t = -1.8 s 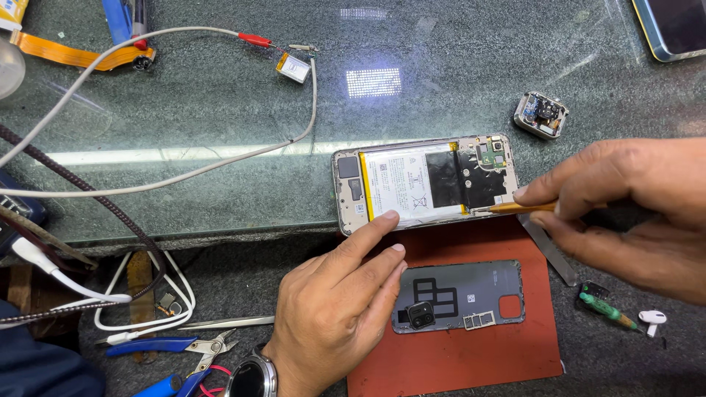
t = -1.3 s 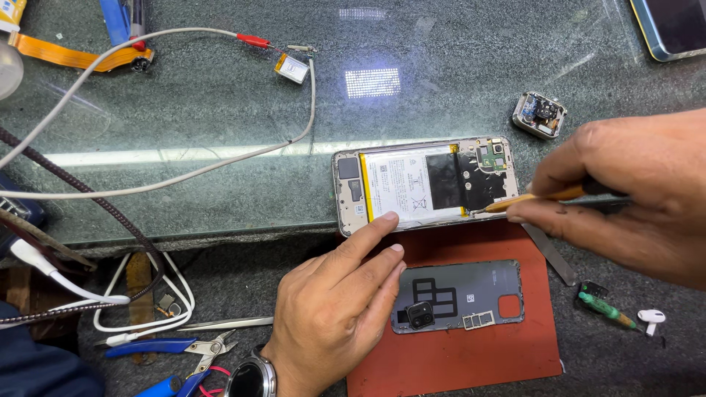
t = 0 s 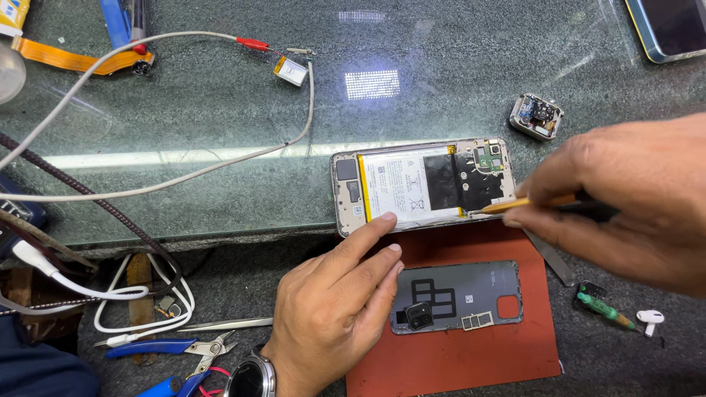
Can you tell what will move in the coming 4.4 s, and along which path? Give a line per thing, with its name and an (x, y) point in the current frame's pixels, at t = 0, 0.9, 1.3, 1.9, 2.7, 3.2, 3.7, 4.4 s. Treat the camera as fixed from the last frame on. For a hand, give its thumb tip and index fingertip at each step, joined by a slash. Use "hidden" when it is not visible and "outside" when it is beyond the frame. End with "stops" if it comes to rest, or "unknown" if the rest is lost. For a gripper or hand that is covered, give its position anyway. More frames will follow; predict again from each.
gold precision screwdriver with black cap: (529, 202) (537, 200) (539, 204) (516, 315) (530, 301) (537, 310) stops
left hand: (393, 275)/(393, 253) (394, 274)/(392, 254) (394, 275)/(394, 256) (395, 272)/(396, 251) (424, 321)/(434, 298) (452, 343)/(455, 319) (450, 340)/(453, 329) (453, 342)/(453, 332)
right hand: (514, 219)/(517, 187) (520, 227)/(515, 200) (522, 225)/(524, 188) (498, 328)/(511, 301) (524, 311)/(552, 283) (532, 319)/(564, 292) stops

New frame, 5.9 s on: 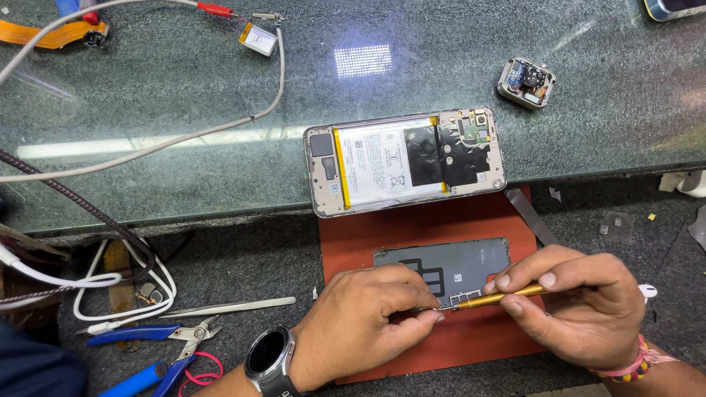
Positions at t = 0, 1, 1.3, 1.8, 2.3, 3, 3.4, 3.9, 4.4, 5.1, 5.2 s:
gold precision screwdriver with black cap: (523, 291) (546, 266) (624, 186) (615, 174) (614, 181) (612, 181) (575, 183) (567, 172) (570, 169) stops
left hand: (431, 321)/(432, 312) (428, 315)/(425, 308) (417, 303)/(412, 287) (401, 276)/(393, 263) stops
right hand: (517, 302)/(548, 276) (555, 268)/(603, 245) (629, 187)/(693, 163) (605, 172)/(662, 145) (598, 181)/(655, 155) (594, 181)/(647, 151) (583, 194)/(589, 173) (555, 183)/(560, 165) (561, 189)/(562, 153) (559, 197)/(559, 172) (554, 188)/(559, 152)

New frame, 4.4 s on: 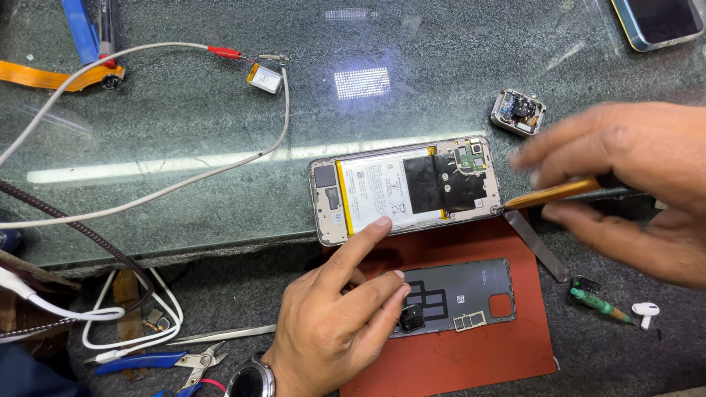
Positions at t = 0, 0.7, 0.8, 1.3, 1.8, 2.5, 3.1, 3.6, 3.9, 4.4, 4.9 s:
gold precision screwdriver with black cap: (563, 192) (566, 189) (565, 189) (566, 187) (564, 194) (565, 192) (557, 203) (489, 272) (489, 270) (487, 273) (488, 280)
right hand: (556, 211)/(555, 176) (555, 217)/(554, 192) (548, 209)/(551, 176) (556, 205)/(556, 169) (550, 204)/(562, 192) (552, 202)/(568, 182) (542, 212)/(567, 195) (478, 294)/(515, 266) (478, 291)/(516, 264) (478, 295)/(516, 266) (478, 300)/(515, 284)

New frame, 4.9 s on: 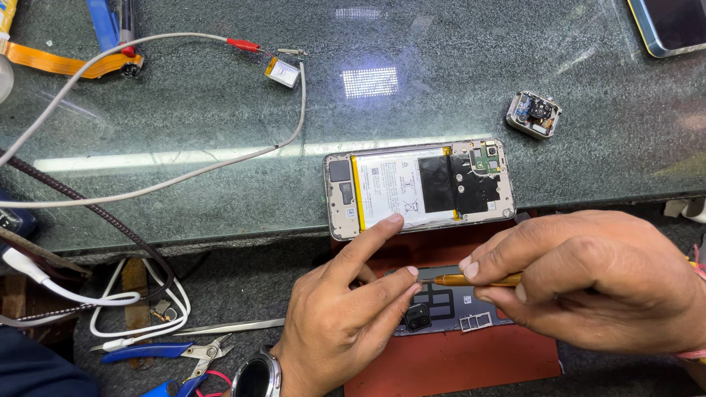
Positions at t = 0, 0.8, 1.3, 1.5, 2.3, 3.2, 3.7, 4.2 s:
gold precision screwdriver with black cap: (503, 280) (513, 266) (502, 278) (501, 279) (553, 130) (537, 122) (534, 116) (521, 111)
right hand: (492, 300)/(531, 285) (501, 281)/(546, 262) (488, 299)/(534, 274) (486, 298)/(529, 275) (545, 139)/(582, 99) (533, 137)/(543, 108) (515, 133)/(530, 106) (514, 131)/(522, 95)

